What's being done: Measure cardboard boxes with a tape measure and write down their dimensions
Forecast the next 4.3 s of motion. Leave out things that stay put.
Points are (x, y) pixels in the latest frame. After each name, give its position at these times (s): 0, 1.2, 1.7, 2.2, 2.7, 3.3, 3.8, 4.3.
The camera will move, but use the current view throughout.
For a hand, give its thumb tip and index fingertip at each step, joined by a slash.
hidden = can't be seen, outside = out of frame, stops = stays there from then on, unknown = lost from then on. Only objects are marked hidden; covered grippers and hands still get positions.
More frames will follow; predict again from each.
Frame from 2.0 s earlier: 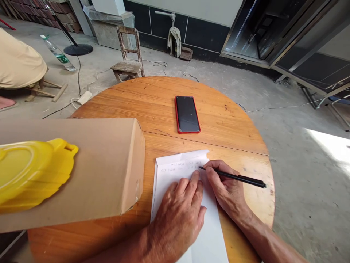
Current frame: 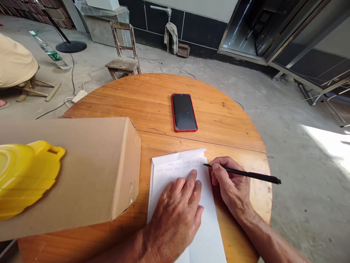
black pen: (242, 173) (234, 174) (244, 175) (224, 186) (223, 195) stops
left hand: (198, 203)/(201, 182) (197, 202)/(202, 183) (198, 203)/(202, 183) (197, 204)/(201, 186) (194, 244)/(198, 211) outside/(188, 235) outside/(188, 236) outside/(178, 252)
right hand: (214, 164)/(212, 169) (210, 167)/(207, 172) (217, 161)/(214, 162) (229, 173)/(215, 161) (232, 179)/(218, 167) (245, 183)/(232, 171) (207, 225)/(198, 219) outside/(100, 237)

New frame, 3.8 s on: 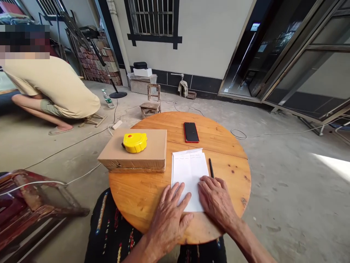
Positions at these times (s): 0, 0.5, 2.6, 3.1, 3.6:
yellow tape measure: (135, 142) (135, 142) (160, 256) hidden hidden
left hand: (188, 213)/(192, 195) (191, 217)/(186, 202) unknown
right hand: (203, 190)/(198, 188) (168, 162)/(165, 156) outside/(148, 234) unknown

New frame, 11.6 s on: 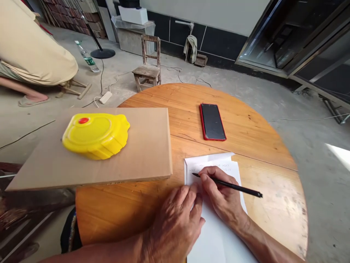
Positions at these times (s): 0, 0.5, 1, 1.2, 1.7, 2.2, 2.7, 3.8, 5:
black pen: (227, 185) (221, 184) (220, 185) (219, 185) (219, 185) (222, 183) (220, 183) (224, 181) (221, 182)
left hand: (200, 213)/(203, 196) (200, 213)/(197, 190) stops

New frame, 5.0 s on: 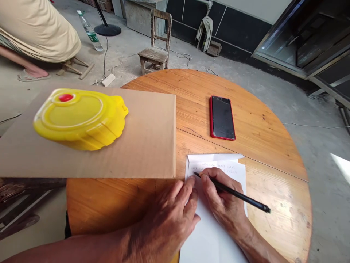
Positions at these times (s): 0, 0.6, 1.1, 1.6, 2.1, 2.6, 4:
black pen: (232, 192) (233, 192) (241, 192) (237, 191) (236, 192) (238, 192) (261, 257)
left hand: (196, 212)/(199, 192) (196, 212)/(199, 191) (197, 212)/(197, 191) (197, 210)/(199, 190) (197, 212)/(199, 189) (197, 212)/(199, 190) (198, 228)/(199, 208)
right hand: (204, 176)/(201, 181) (204, 176)/(202, 181) (209, 175)/(206, 180) (208, 175)/(205, 179) (206, 175)/(204, 180) (207, 176)/(205, 181) (250, 242)/(240, 217)

